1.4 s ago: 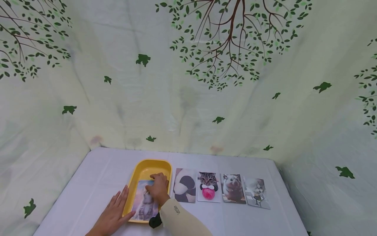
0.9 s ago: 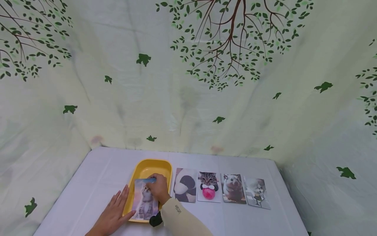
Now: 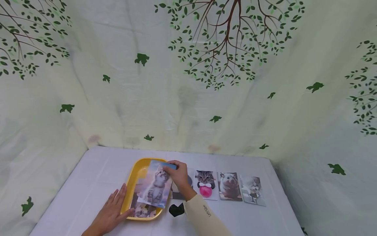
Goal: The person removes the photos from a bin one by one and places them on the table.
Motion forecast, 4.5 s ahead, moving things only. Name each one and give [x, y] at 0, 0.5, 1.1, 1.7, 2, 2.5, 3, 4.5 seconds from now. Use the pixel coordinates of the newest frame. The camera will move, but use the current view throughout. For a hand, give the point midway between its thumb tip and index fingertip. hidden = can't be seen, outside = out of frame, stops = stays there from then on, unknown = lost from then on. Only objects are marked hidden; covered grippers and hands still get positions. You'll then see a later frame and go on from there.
kitten photo with pastel sky background: [157, 184] [185, 198] [180, 221] stops
mauve photo of a fluffy gray animal: [143, 207] [143, 207] [143, 207] [143, 207] [143, 207] [143, 207] [143, 198] [142, 201]
right hand: [159, 165] [184, 181] [178, 202] [177, 202] [176, 198] [149, 179] [137, 184] [135, 187]

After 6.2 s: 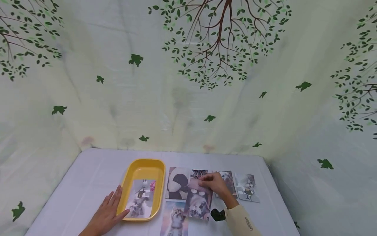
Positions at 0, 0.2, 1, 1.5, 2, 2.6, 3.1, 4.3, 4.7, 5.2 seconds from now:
mauve photo of a fluffy gray animal: [199, 199] [206, 211] [204, 222] stops
right hand: [193, 181] [198, 192] [195, 204] [193, 200] [163, 186] [141, 182] [135, 181] [134, 187] [132, 187] [132, 183]

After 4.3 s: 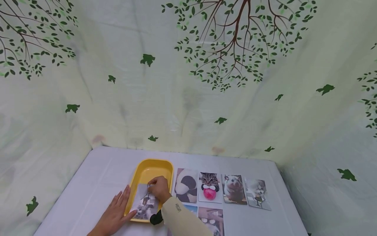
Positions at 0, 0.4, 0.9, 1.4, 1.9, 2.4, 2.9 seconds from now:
pale gray photo of cartoon rabbits: [145, 202] [145, 202] [145, 201] [155, 183] [186, 184] [223, 206] [242, 228]
right hand: [143, 187] [141, 187] [141, 183] [155, 163] [186, 164] [219, 184] [235, 207]

